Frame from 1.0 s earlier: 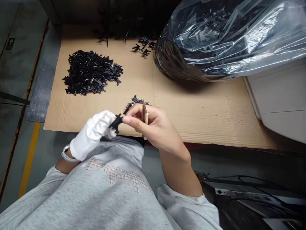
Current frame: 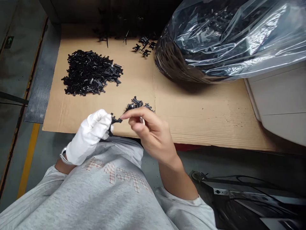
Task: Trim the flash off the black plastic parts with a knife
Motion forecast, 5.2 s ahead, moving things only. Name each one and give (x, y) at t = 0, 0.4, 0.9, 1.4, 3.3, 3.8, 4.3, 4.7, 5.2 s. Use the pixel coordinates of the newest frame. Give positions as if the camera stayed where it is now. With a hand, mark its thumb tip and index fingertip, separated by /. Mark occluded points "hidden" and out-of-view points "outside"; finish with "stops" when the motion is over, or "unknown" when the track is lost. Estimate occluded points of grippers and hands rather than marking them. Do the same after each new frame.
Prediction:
metal utility knife: (142, 121) (145, 121) (135, 115) (123, 81) hidden hidden (121, 130) (119, 130) (141, 112)
black plastic part: (113, 122) (119, 121) (117, 116) hidden hidden hidden hidden hidden hidden
black plastic part: hidden hidden hidden hidden hidden hidden (111, 128) (110, 126) (114, 118)
left hand: (112, 115)/(108, 128) (103, 112)/(105, 128) (100, 110)/(100, 115) (76, 103)/(80, 107) unknown
right hand: (130, 119)/(121, 119) (125, 115)/(130, 123) (120, 114)/(122, 120) (120, 87)/(122, 85) (112, 134)/(121, 143) (112, 134)/(120, 143) (116, 134)/(121, 142) (116, 134)/(121, 141) (115, 111)/(125, 120)

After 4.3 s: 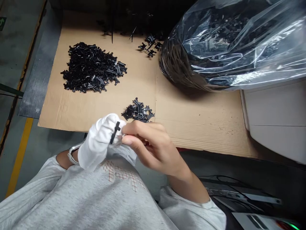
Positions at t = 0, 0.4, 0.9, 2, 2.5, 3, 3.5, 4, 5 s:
metal utility knife: (125, 135) (123, 134) (147, 117) (133, 127) (132, 88) (139, 86) (147, 115) (141, 137) hidden
black plastic part: (115, 132) (114, 130) (117, 120) (119, 125) hidden hidden hidden hidden hidden
black plastic part: hidden hidden hidden hidden hidden (123, 86) (126, 108) (133, 128) (129, 153)
left hand: (126, 111)/(112, 137) (126, 106)/(113, 140) (128, 111)/(109, 133) (116, 122)/(108, 136) (124, 109)/(117, 112) (109, 96)/(111, 109) (127, 105)/(124, 109) (136, 117)/(124, 130) (146, 136)/(121, 159)
right hand: (120, 138)/(124, 147) (121, 139)/(124, 145) (120, 115)/(128, 123) (135, 125)/(124, 131) (123, 91)/(125, 92) (125, 89)/(129, 91) (117, 115)/(132, 119) (139, 137)/(137, 136) (127, 158)/(130, 165)

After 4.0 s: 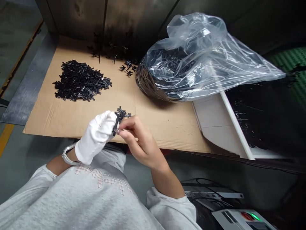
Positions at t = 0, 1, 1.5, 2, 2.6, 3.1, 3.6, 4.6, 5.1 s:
metal utility knife: (121, 132) hidden hidden (122, 140) (136, 123) (137, 125) (122, 134) (121, 136) (140, 119)
black plastic part: (116, 127) (112, 140) (110, 138) (109, 136) (111, 131) (109, 125) (115, 133) (114, 124) (114, 120)
left hand: (117, 117)/(110, 129) (121, 124)/(106, 149) unknown
right hand: (119, 131)/(119, 132) (110, 146)/(113, 153) (108, 146)/(111, 149) (105, 152)/(116, 145) (113, 122)/(120, 126) (126, 118)/(120, 122) (123, 134)/(117, 137) (118, 141)/(108, 128) (142, 117)/(131, 109)

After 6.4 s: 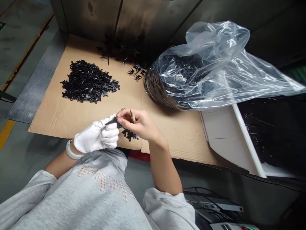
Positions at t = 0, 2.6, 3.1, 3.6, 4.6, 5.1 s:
metal utility knife: (133, 117) (118, 149) (118, 146) (137, 138) (143, 129) (131, 130)
black plastic part: (113, 121) hidden (112, 144) (117, 134) (120, 130) (114, 132)
right hand: (116, 120)/(117, 121) (116, 149)/(120, 156) (116, 147)/(119, 156) (113, 139)/(120, 129) (133, 129)/(126, 131) (134, 128)/(129, 135)

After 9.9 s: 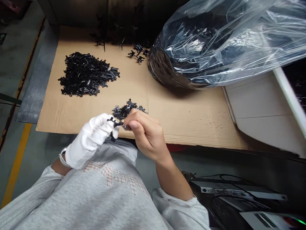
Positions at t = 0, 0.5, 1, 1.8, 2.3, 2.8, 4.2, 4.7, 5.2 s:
metal utility knife: (126, 126) (115, 92) (112, 89) (124, 123) (132, 136) (133, 135) (193, 116) (177, 110) (174, 111)
black plastic part: hidden hidden (103, 89) (116, 117) (116, 130) (110, 130) hidden hidden hidden
left hand: (114, 121)/(113, 135) (118, 114)/(113, 117) (94, 101)/(94, 108) (123, 116)/(118, 120) (121, 133)/(109, 140) (123, 133)/(113, 139) (160, 114)/(151, 109) (183, 119)/(171, 124) (175, 117)/(166, 124)
right hand: (129, 120)/(126, 132) (109, 96)/(112, 94) (101, 94)/(105, 95) (123, 125)/(122, 124) (119, 138)/(120, 142) (123, 141)/(119, 138) (195, 89)/(170, 106) outside outside

